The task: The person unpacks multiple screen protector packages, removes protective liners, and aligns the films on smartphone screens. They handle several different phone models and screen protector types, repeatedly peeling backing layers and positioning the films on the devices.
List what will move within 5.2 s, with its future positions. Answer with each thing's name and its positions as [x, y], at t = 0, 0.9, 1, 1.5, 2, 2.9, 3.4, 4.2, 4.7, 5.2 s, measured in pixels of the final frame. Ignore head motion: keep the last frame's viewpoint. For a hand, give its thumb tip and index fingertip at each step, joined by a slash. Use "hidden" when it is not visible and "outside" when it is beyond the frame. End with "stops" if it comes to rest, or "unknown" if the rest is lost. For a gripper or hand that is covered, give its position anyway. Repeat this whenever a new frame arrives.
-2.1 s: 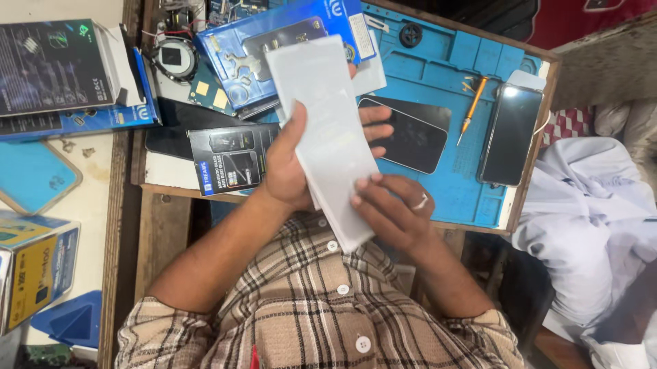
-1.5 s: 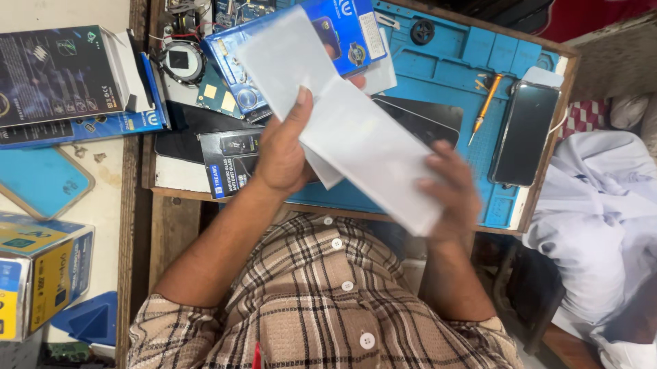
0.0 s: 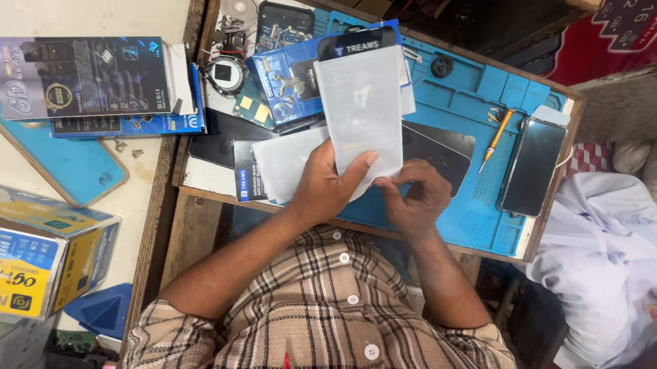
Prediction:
black Treams screen protector: [359, 97] [471, 127] [473, 130] [450, 146] [417, 157] [406, 155] stops
white protector sleeve: [361, 123] [400, 216] [400, 219] [352, 247] [350, 238] [380, 216] [379, 219] [385, 221] [387, 215] [391, 229]
left hand: [372, 158]/[374, 144] [384, 240]/[392, 199] [377, 238]/[391, 205] [334, 220]/[344, 221] [330, 209]/[337, 196] [345, 209]/[347, 201] [347, 209]/[349, 198] [350, 213]/[349, 206] [347, 211]/[343, 212] [377, 235]/[384, 216]
right hand: [377, 179]/[398, 177] [544, 94]/[535, 100] [542, 94]/[532, 100] [475, 103]/[474, 100] [408, 120]/[402, 113] [435, 191]/[450, 175] [436, 193]/[451, 181] [439, 194]/[456, 185] [440, 196]/[462, 182] [413, 228]/[419, 221]

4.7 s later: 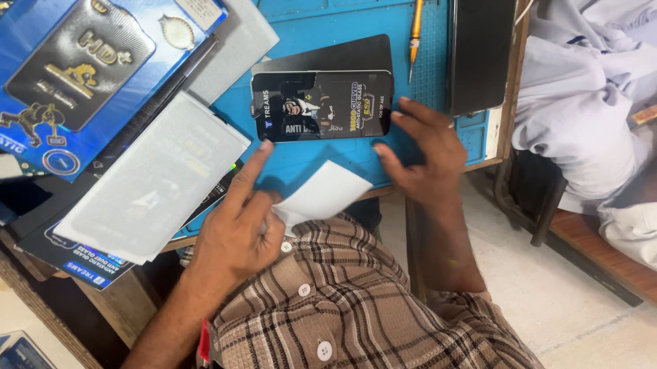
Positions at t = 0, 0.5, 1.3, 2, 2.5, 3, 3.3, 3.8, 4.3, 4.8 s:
black Treams screen protector: [321, 106] [321, 106] [332, 95] [449, 48] [376, 80] [336, 158] [376, 114] [282, 133] hidden hidden
white protector sleeve: [318, 195] [318, 223] [265, 209] [284, 196] [286, 187] [287, 213] [320, 171] [262, 172] [161, 241] outside
stack of white-sleeved screen protectors: [154, 179] [154, 179] [154, 179] [154, 179] [154, 179] [154, 179] [154, 179] [154, 179] [154, 179] [198, 153]
left hand: [268, 210]/[263, 215] [301, 242]/[302, 215] [276, 212]/[263, 197] [292, 196]/[291, 178] [293, 189]/[289, 173] [310, 192]/[299, 172] [309, 202]/[308, 178] [254, 204]/[256, 180] [154, 248]/[149, 207] outside
right hand: [377, 144]/[399, 118] [348, 208]/[352, 197] [330, 92]/[329, 48] [448, 111]/[604, 18] [386, 103]/[480, 14] [348, 170]/[416, 111] [382, 149]/[463, 70] [296, 151]/[317, 104] [206, 233]/[156, 166] [222, 198]/[143, 144]

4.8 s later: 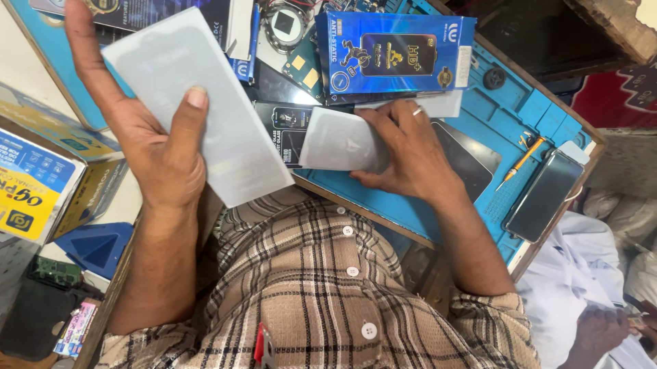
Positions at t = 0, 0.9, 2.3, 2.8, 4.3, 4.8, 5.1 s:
white protector sleeve: [200, 108] [395, 144] hidden hidden hidden hidden hidden
stack of white-sleeved screen protectors: [354, 141] [386, 144] [464, 202] [501, 200] [532, 181] [523, 202] [514, 234]
black Treams box: [287, 133] [287, 133] [359, 158] [413, 153] [421, 151] [420, 167] [421, 168]
left hand: [203, 98]/[94, 36] [385, 140]/[386, 98] [368, 206]/[406, 132] [421, 206]/[428, 120] [429, 188]/[437, 113] [424, 207]/[435, 142] [427, 213]/[435, 153]
right hand: [360, 176]/[364, 113] [403, 154]/[410, 123] [508, 208]/[527, 170] [541, 248]/[640, 242] [598, 213]/outside [562, 245]/[610, 189] [553, 281]/[572, 222]

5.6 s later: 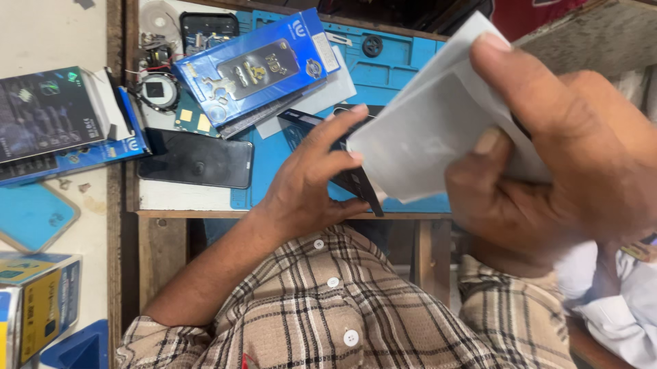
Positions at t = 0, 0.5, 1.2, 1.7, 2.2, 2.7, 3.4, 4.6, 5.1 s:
stack of white-sleeved screen protectors: [441, 123] [422, 95] [411, 80] [320, 125] hidden hidden hidden hidden hidden
black Treams box: [339, 164] [339, 147] [325, 127] [312, 138] [310, 202] [319, 199] [319, 202] [313, 219] [320, 185]
left hand: [375, 203]/[355, 152] [371, 181]/[339, 125] [363, 168]/[346, 159] [347, 161]/[317, 118] [291, 154]/[285, 92] [307, 149]/[306, 141] [298, 151]/[287, 143] [298, 181]/[297, 166] unknown
right hand: [505, 138]/[510, 60] [466, 100]/[503, 33] [447, 70]/outside [325, 173]/[320, 124] [326, 157]/[328, 131] [359, 143]/[370, 133] [356, 147]/[354, 143] [342, 172]/[350, 163] [330, 193]/[343, 120]

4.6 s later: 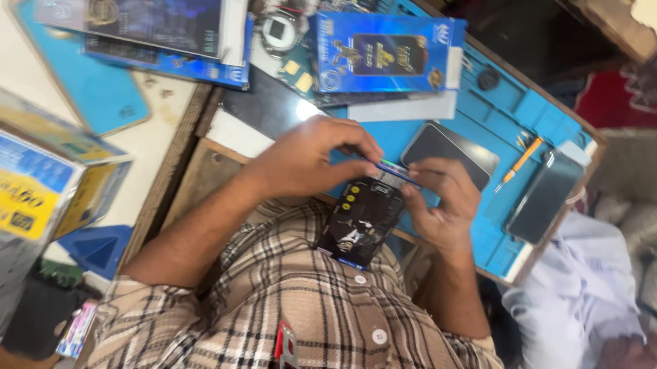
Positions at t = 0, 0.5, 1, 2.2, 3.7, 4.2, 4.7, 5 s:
black Treams box: [364, 215] [376, 185] [365, 174] [380, 119] [380, 119] [350, 164] [371, 180] [383, 191]
dark holographic 6D box: [139, 23] [182, 21] [228, 20] [385, 204] [391, 186] [382, 149] [393, 184] [425, 194]
blue HD+ screen protector box: [169, 62] [169, 62] [169, 62] [169, 62] [169, 62] [169, 62] [169, 62] [170, 14]
right hand: [405, 181]/[418, 177] [387, 197]/[423, 132] [379, 179]/[393, 131] [429, 167]/[446, 175] [388, 211]/[423, 156] [390, 164]/[408, 120] [402, 187]/[411, 141] [438, 194]/[422, 155]

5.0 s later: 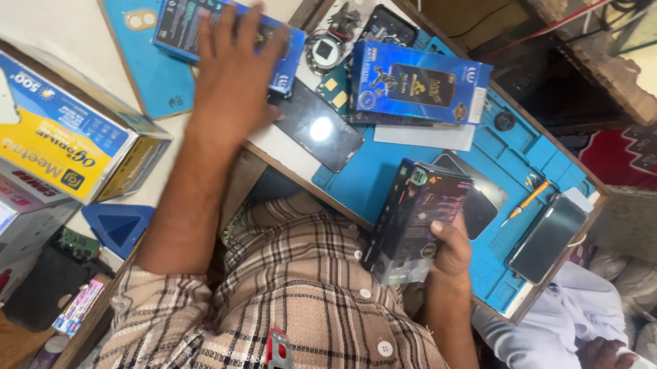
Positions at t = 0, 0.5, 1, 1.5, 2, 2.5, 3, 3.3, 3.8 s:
black Treams box: [385, 215] [398, 213] [391, 213] [404, 208] [374, 165] [329, 101] outside stops
dark holographic 6D box: [423, 222] [440, 220] [431, 219] [444, 220] outside outside outside stops
blue HD+ screen protector box: [228, 41] [264, 63] [397, 171] [405, 164] [380, 134] [340, 87] outside stops
blue HD+ screen protector box: [419, 84] [419, 84] [419, 84] [364, 49] [187, 23] [225, 65] [338, 116] [348, 128] [343, 116]
left hand: [275, 113]/[285, 33] [280, 65]/[298, 32] [432, 124]/[427, 79] [380, 66]/outside [221, 122]/outside [267, 147]/[202, 18] [330, 152]/[346, 68] [338, 164]/[368, 70] [335, 158]/[386, 81]
right hand: [433, 225]/[421, 188] [449, 219]/[439, 178] [449, 221]/[437, 183] [442, 218]/[431, 172] outside outside [395, 145]/[415, 106] [410, 146]/[406, 129] [403, 157]/[387, 148]

